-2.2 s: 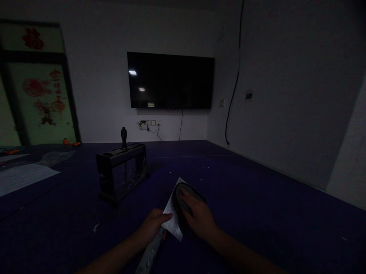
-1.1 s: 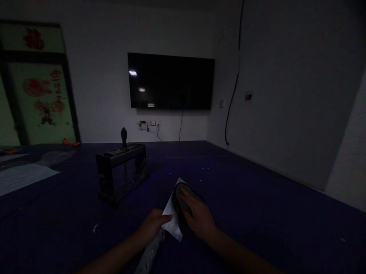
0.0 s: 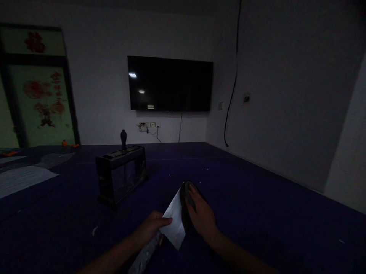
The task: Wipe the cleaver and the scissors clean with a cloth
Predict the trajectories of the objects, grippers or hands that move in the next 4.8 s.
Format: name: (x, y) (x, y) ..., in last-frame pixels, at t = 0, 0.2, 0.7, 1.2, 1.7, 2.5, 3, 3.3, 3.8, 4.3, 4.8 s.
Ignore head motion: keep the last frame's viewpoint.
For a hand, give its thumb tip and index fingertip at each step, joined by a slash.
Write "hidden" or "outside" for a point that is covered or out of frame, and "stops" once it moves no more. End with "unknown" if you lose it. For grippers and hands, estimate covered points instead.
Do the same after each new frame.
right hand: (188, 201)/(186, 187) (187, 202)/(184, 188) (187, 207)/(181, 192) (189, 204)/(184, 189) (187, 207)/(181, 193) (187, 207)/(181, 193) (186, 207)/(180, 194) (186, 207)/(181, 194) (186, 208)/(180, 194) (187, 206)/(181, 192) (186, 209)/(178, 193)

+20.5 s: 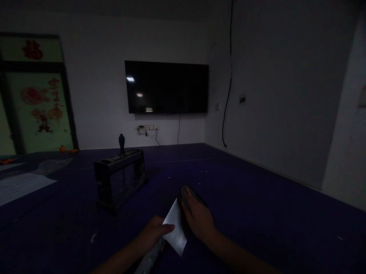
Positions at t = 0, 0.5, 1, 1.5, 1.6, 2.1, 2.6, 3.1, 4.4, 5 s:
right hand: (185, 204)/(183, 190) (182, 209)/(178, 193) (183, 210)/(178, 194) (183, 210)/(177, 195) (183, 210)/(178, 194) (182, 211)/(178, 195) (182, 211)/(177, 195) (181, 211)/(177, 194) (184, 208)/(180, 194) (183, 211)/(177, 196)

